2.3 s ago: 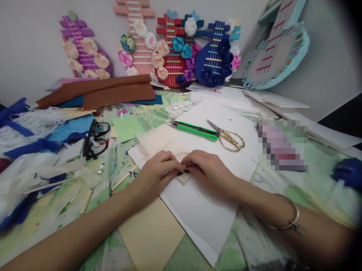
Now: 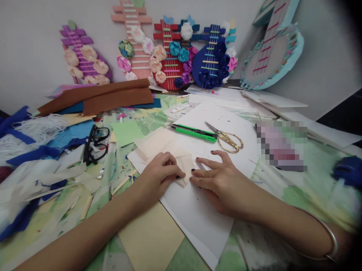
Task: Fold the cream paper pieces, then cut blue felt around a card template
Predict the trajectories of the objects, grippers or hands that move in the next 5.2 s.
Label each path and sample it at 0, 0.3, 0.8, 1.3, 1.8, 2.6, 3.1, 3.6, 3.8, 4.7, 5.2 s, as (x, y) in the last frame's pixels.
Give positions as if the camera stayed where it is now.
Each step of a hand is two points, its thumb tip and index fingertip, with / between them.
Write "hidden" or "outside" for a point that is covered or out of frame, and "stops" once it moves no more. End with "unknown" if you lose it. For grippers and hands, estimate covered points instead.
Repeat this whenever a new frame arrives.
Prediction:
left hand: (175, 172)/(185, 178) (176, 174)/(185, 179) (185, 178)/(187, 175) (184, 181)/(186, 175) (187, 184)/(194, 182) (180, 189)/(188, 185) (173, 175)/(176, 179) (174, 174)/(175, 176) stops
right hand: (204, 185)/(192, 189) (205, 181)/(196, 187) (195, 173)/(189, 168) (201, 167)/(190, 167) (200, 168)/(189, 173) (197, 169)/(189, 175) (198, 186)/(185, 190) (198, 188)/(189, 193) (199, 188)/(188, 195) (196, 186)/(182, 189) (196, 187)/(185, 191)

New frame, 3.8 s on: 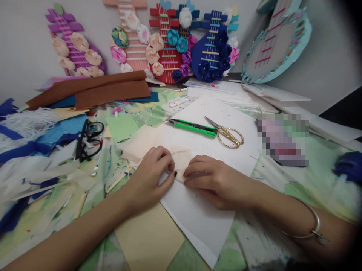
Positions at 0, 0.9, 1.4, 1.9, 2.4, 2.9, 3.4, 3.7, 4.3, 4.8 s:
small cream paper piece: (180, 163) (180, 163) (180, 162) (181, 163) (181, 163) (178, 164) (176, 164) (179, 164) (178, 165) (180, 173)
left hand: (172, 171)/(173, 174) (172, 172)/(173, 172) (173, 172)/(173, 171) (172, 173)/(176, 173) (172, 175)/(174, 173) (167, 173)/(173, 173) (154, 166)/(167, 164) (167, 179)/(179, 182) (167, 181)/(178, 184) (165, 181)/(172, 185)
right hand: (197, 185)/(187, 192) (195, 183)/(180, 186) (194, 184)/(183, 188) (194, 184)/(183, 188) (195, 184)/(179, 185) (193, 185)/(184, 191) (194, 184)/(186, 191) (195, 186)/(184, 189) (190, 194)/(186, 192) (202, 168)/(186, 168)

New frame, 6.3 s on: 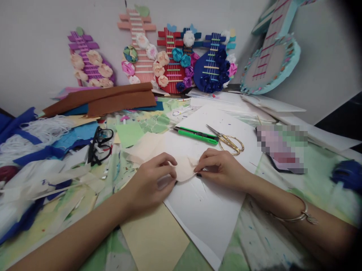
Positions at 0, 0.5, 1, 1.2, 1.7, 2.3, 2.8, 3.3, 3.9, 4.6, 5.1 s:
left hand: (171, 179)/(177, 182) (172, 174)/(172, 179) (174, 173)/(173, 178) (174, 172)/(173, 178) (174, 172)/(175, 174) (175, 171)/(168, 175) (178, 176)/(171, 174) (178, 177)/(177, 176) (178, 177)/(184, 179) (181, 176)/(183, 181) (179, 175)/(182, 178)
right hand: (199, 173)/(194, 174) (198, 171)/(197, 173) (200, 170)/(199, 173) (200, 170)/(199, 174) (200, 171)/(199, 171) (199, 171)/(194, 172) (197, 175)/(199, 166) (203, 176)/(206, 172) (205, 171)/(201, 173) (205, 171)/(205, 173) (206, 171)/(206, 174)

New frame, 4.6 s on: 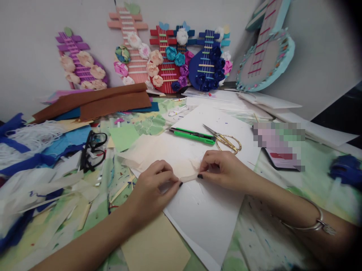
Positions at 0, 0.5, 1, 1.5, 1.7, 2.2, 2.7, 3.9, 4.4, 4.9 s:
small cream paper piece: (185, 171) (186, 170) (185, 169) (184, 170) (186, 170) (187, 171) (189, 174) (182, 184) (181, 193) (185, 193)
left hand: (177, 179)/(179, 184) (176, 178)/(179, 181) (178, 181)/(188, 182) (177, 189)/(187, 185) (178, 190)/(187, 188) (174, 192)/(183, 193) (171, 195)/(175, 200) (169, 190)/(175, 190) (169, 190)/(171, 191) (176, 207)/(174, 200)
right hand: (202, 173)/(202, 175) (203, 173)/(203, 176) (199, 175)/(191, 181) (197, 182)/(192, 185) (201, 179)/(198, 186) (209, 174)/(214, 184) (218, 173)/(220, 184) (199, 180)/(191, 175) (192, 199)/(188, 195) (201, 186)/(197, 189)

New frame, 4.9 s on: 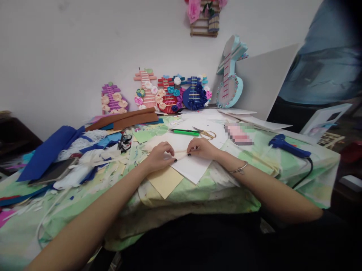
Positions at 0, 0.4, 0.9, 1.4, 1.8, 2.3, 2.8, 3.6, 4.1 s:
small cream paper piece: (180, 154) (182, 153) (180, 146) (175, 139) (175, 137) stops
left hand: (175, 159)/(174, 156) (174, 156)/(175, 157) (175, 151)/(173, 152) (168, 139)/(163, 140) (172, 146)/(170, 132) (168, 143)/(168, 140) (171, 144)/(169, 141) (172, 143)/(167, 141) (172, 141)/(161, 129)
right hand: (190, 153)/(187, 154) (190, 153)/(188, 153) (188, 145)/(186, 146) (188, 136)/(187, 135) (188, 139)/(189, 135) (188, 140)/(186, 138) (186, 141)/(185, 138) (186, 140)/(186, 138) (186, 139)/(194, 132)

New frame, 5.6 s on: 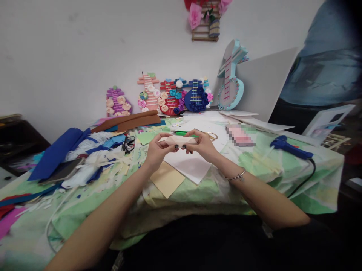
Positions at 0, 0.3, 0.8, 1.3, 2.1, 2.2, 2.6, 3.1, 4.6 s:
left hand: (179, 146)/(172, 136) (180, 147)/(173, 138) (182, 151)/(177, 139) (178, 148)/(168, 139) (178, 150)/(170, 142) (178, 150)/(170, 141) (176, 150)/(168, 141) (177, 149)/(167, 141) (176, 145)/(175, 145)

